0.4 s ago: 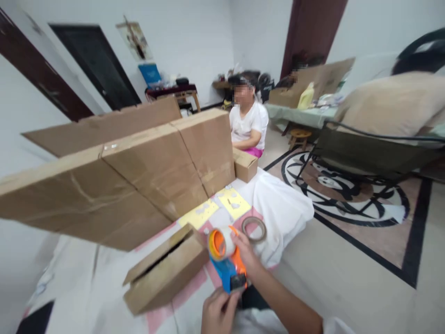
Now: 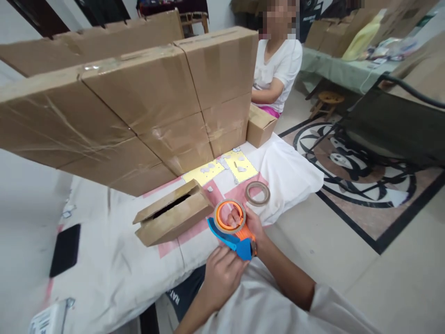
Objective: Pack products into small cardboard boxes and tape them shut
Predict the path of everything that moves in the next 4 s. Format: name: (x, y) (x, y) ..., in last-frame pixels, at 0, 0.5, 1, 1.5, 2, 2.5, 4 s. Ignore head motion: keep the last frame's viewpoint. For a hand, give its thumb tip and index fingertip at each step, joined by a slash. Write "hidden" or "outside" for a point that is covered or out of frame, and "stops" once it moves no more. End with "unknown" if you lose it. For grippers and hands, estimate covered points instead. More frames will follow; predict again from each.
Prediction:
orange and blue tape dispenser: (232, 228) (262, 234) (245, 249) (235, 245) (231, 199) (225, 185) (225, 185)
left hand: (245, 258)/(243, 266) (206, 261)/(207, 250) (223, 261)/(202, 208) (215, 252)/(199, 207) (205, 232)/(207, 226) (197, 236)/(172, 217) (175, 230)/(175, 212)
right hand: (242, 201)/(238, 222) (283, 205)/(265, 225) (266, 221)/(241, 242) (243, 267)/(233, 238) (232, 199)/(232, 184) (212, 202)/(211, 192) (181, 192)/(184, 180)

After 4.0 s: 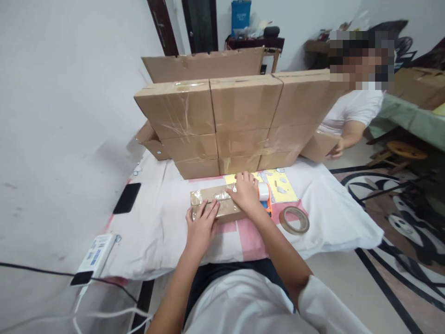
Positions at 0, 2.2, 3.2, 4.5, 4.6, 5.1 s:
small cardboard box: (218, 201) hidden (230, 202) (224, 209) (222, 211) (220, 211)
right hand: (229, 189)/(234, 180) (288, 184)/(288, 185) (289, 186)/(284, 184) (240, 221)/(240, 206) (238, 226)/(238, 211) (238, 227)/(239, 214)

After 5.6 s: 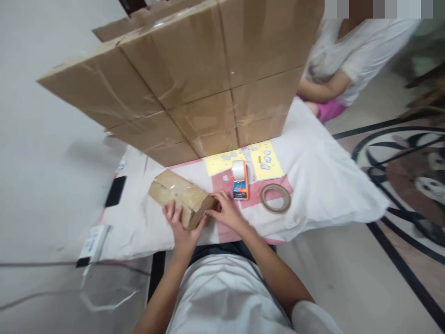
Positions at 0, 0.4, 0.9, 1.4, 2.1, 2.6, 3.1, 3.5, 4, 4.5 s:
small cardboard box: (181, 197) (174, 197) (332, 149) (313, 124) (311, 121) (310, 121) (310, 121) (308, 123) stops
left hand: (202, 218)/(180, 208) (203, 222)/(182, 216) (324, 184)/(337, 159) (313, 146)/(319, 127) (311, 143)/(315, 125) (312, 144)/(314, 125) (311, 144)/(313, 127) (312, 145)/(314, 126) (235, 164)/(238, 165) (121, 158)/(115, 156)
right hand: (204, 214)/(206, 198) (208, 219)/(211, 194) (332, 184)/(337, 175) (321, 145)/(325, 139) (319, 142)/(323, 136) (316, 144)/(320, 141) (316, 143)/(321, 141) (322, 145)/(327, 142) (328, 155)/(320, 163) (127, 160)/(129, 161)

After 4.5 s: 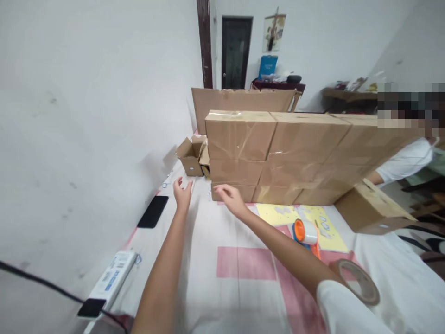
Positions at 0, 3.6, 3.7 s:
cardboard box with packaged product: (205, 160) (301, 281) (300, 270)
left hand: (191, 182)/(183, 179) (259, 313)/(251, 271) (241, 275)/(231, 248)
right hand: (219, 191)/(215, 192) (343, 281)/(308, 270) (335, 276)/(310, 257)

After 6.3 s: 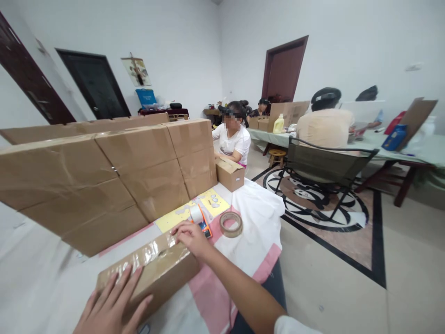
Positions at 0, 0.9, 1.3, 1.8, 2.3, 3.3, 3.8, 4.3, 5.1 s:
orange and blue tape dispenser: (200, 221) (194, 222) (200, 221) (203, 237) (201, 241) (210, 233) (212, 233) (211, 234) (209, 236)
cardboard box with packaged product: (149, 274) (158, 263) (158, 265) (158, 277) stops
left hand: (143, 308)/(146, 283) (147, 284)/(134, 264) (145, 285)/(133, 264) (198, 258)/(190, 246) (208, 262)/(210, 267) (217, 261)/(219, 277) (216, 264)/(217, 269) (217, 263)/(215, 269) (219, 265)/(215, 274)
right hand: (176, 236)/(177, 243) (199, 223)/(199, 216) (203, 218)/(201, 219) (209, 236)/(203, 225) (216, 233)/(207, 244) (221, 219)/(213, 222) (224, 217)/(215, 219) (225, 217)/(213, 218) (224, 214)/(218, 214)

